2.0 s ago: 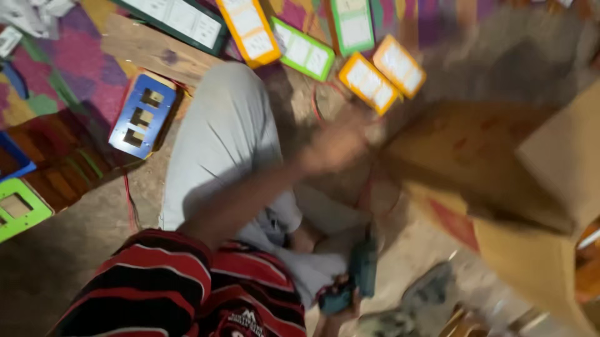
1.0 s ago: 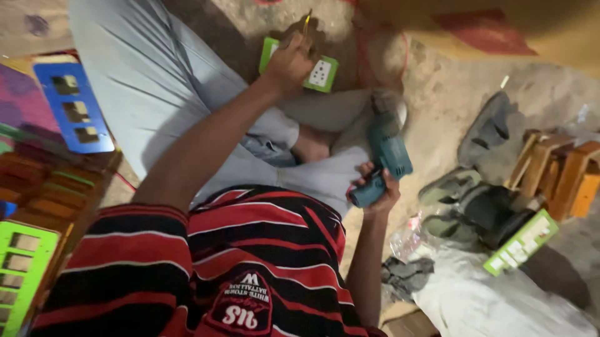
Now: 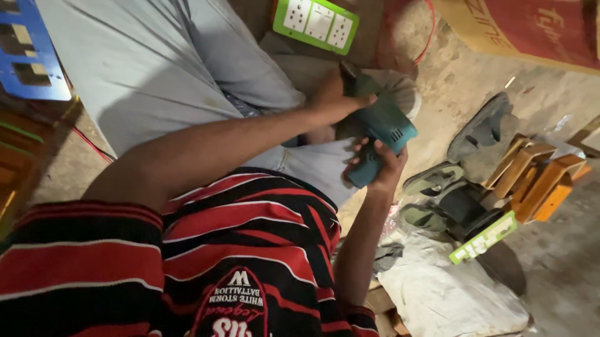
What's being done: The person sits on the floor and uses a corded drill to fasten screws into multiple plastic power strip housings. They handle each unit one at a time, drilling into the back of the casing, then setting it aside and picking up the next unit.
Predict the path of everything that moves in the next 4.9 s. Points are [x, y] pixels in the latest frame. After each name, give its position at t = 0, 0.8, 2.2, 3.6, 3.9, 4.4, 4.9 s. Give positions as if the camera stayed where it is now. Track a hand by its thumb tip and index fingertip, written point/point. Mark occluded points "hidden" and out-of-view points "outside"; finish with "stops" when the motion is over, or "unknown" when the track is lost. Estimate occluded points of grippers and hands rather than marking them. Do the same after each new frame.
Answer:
teal corded drill: [382, 124] [380, 118] [382, 79] [354, 60] [362, 53] stops
left hand: [374, 102]/[360, 84] [372, 97]/[351, 74] [346, 62]/[372, 93] [403, 79]/[391, 59] [396, 85]/[389, 65] [393, 89]/[390, 66] [397, 85]/[393, 61]
right hand: [379, 144]/[383, 129] [377, 138]/[378, 125] [365, 92]/[382, 81] [355, 99]/[371, 75] [361, 98]/[399, 71] [362, 99]/[412, 77] [354, 96]/[403, 71]

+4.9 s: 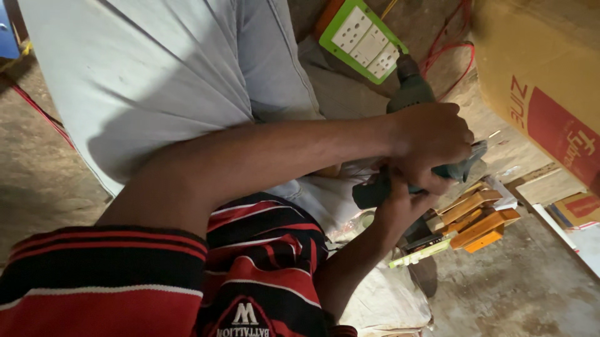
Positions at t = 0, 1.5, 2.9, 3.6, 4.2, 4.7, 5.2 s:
teal corded drill: [420, 126] [418, 120] [420, 120] [418, 121] [373, 129] [385, 112] [385, 110]
left hand: [441, 184]/[444, 155] [456, 173]/[448, 143] [469, 167]/[454, 140] [464, 170]/[457, 142] [400, 192]/[396, 163] [406, 167]/[401, 142] [412, 168]/[406, 142]
right hand: [394, 168]/[442, 159] [404, 162]/[447, 150] [406, 160]/[429, 148] [405, 160]/[438, 149] [362, 178]/[388, 169] [369, 152]/[396, 145] [368, 151]/[382, 144]

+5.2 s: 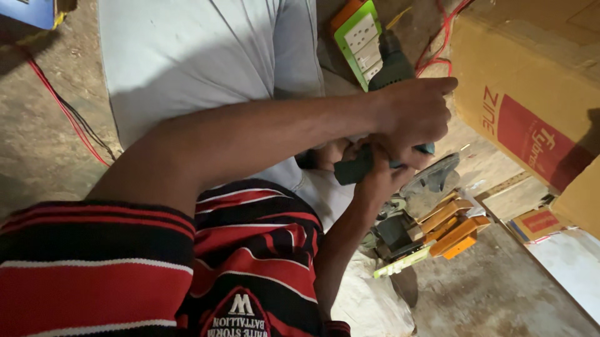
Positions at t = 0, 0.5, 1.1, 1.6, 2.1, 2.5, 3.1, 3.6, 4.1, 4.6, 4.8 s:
teal corded drill: [396, 101] [397, 100] [398, 99] [400, 96] [400, 93] [398, 93] [413, 138] [398, 187] [393, 180] [402, 179] [406, 185]
green and orange power strip with yellow wire: [362, 45] [362, 45] [362, 45] [362, 45] [362, 45] [362, 45] [373, 58] [380, 34] [378, 39] [380, 33] [374, 36]
left hand: [420, 159]/[415, 133] [423, 158]/[415, 131] [426, 157]/[417, 130] [428, 159]/[417, 129] [438, 154]/[423, 126] [441, 151]/[423, 123] [398, 20]/[403, 1] [368, 27]/[392, 1] [367, 32]/[378, 16] [353, 36]/[354, 29] [355, 28]/[359, 18]
right hand: [375, 141]/[389, 136] [377, 142]/[407, 133] [379, 144]/[413, 137] [383, 143]/[426, 137] [388, 140]/[414, 132] [387, 139]/[426, 128] [409, 171]/[407, 153] [384, 205]/[388, 192] [381, 196]/[384, 179] [388, 193]/[389, 180] [399, 198]/[394, 184]

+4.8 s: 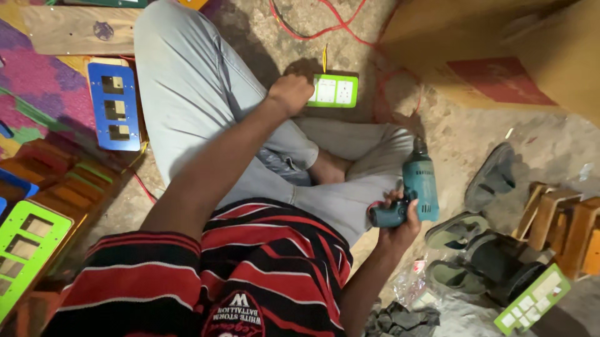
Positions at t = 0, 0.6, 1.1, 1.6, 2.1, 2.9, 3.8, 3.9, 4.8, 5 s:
teal corded drill: [417, 187] [353, 141] [349, 126] [350, 124] [355, 126] [351, 115] [349, 114] [350, 114] [411, 197] [402, 187]
green and orange power strip with yellow wire: [324, 91] [305, 88] [305, 88] [305, 88] [305, 88] [305, 88] [305, 88] [305, 88] [347, 73] [339, 73]
left hand: [303, 94]/[304, 87] [375, 119]/[373, 85] [381, 99]/[359, 111] [379, 92]/[358, 106] [380, 85]/[364, 101] [374, 69]/[358, 92] [368, 66]/[354, 97] [370, 67]/[355, 98] [334, 93]/[325, 76] [323, 75]/[316, 73]
right hand: [416, 203]/[407, 192] [347, 158]/[361, 139] [341, 141]/[358, 128] [342, 138]/[362, 121] [345, 135]/[367, 120] [342, 116]/[353, 113] [340, 117]/[352, 108] [340, 116]/[349, 107] [416, 227]/[402, 210] [405, 211]/[391, 199]

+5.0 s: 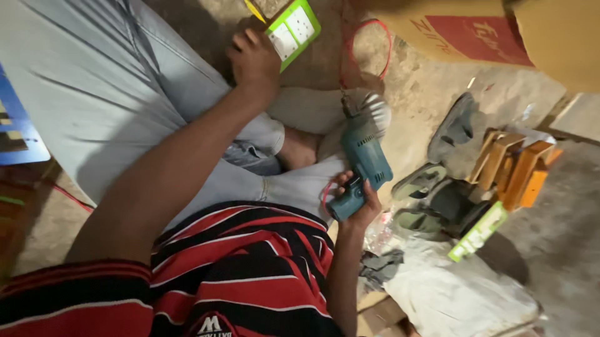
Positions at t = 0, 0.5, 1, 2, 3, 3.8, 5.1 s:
teal corded drill: [364, 157] [366, 155] [363, 151] [355, 176] [346, 150] [363, 157] [363, 157]
green and orange power strip with yellow wire: [284, 37] [286, 54] [287, 57] [293, 55] [299, 33] [289, 202] [269, 213]
left hand: [266, 41]/[258, 38] [254, 49]/[267, 37] [251, 66]/[258, 48] [280, 77]/[289, 26] [296, 60]/[298, 11] [289, 238]/[315, 177] [268, 251]/[265, 204]
right hand: [369, 182]/[354, 171] [368, 176]/[358, 163] [366, 175]/[355, 162] [361, 197]/[354, 181] [347, 153]/[374, 140] [300, 241]/[317, 181] [284, 240]/[284, 200]

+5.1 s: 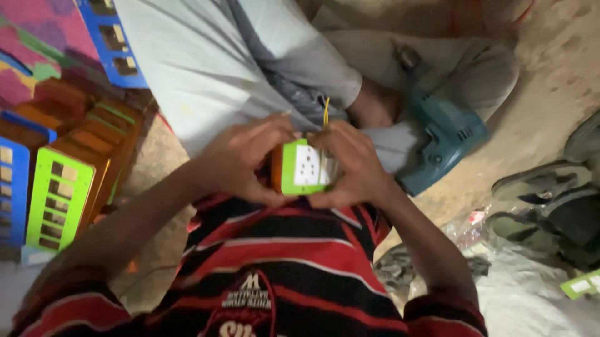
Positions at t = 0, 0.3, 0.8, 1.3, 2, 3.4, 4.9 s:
teal corded drill: [443, 129] [443, 129] [443, 129] [443, 129] [443, 129] [390, 174] [328, 16]
green and orange power strip with yellow wire: [307, 168] [313, 166] [323, 80] outside outside outside outside
left hand: [287, 199]/[289, 143] [290, 201]/[294, 140] [300, 113]/[301, 49] outside outside [312, 11]/outside [329, 12]/outside
right hand: [310, 193]/[315, 145] [313, 192]/[310, 139] [335, 123]/[328, 50] outside [432, 132]/[471, 141] [399, 224]/[390, 201] [336, 60]/[351, 47]

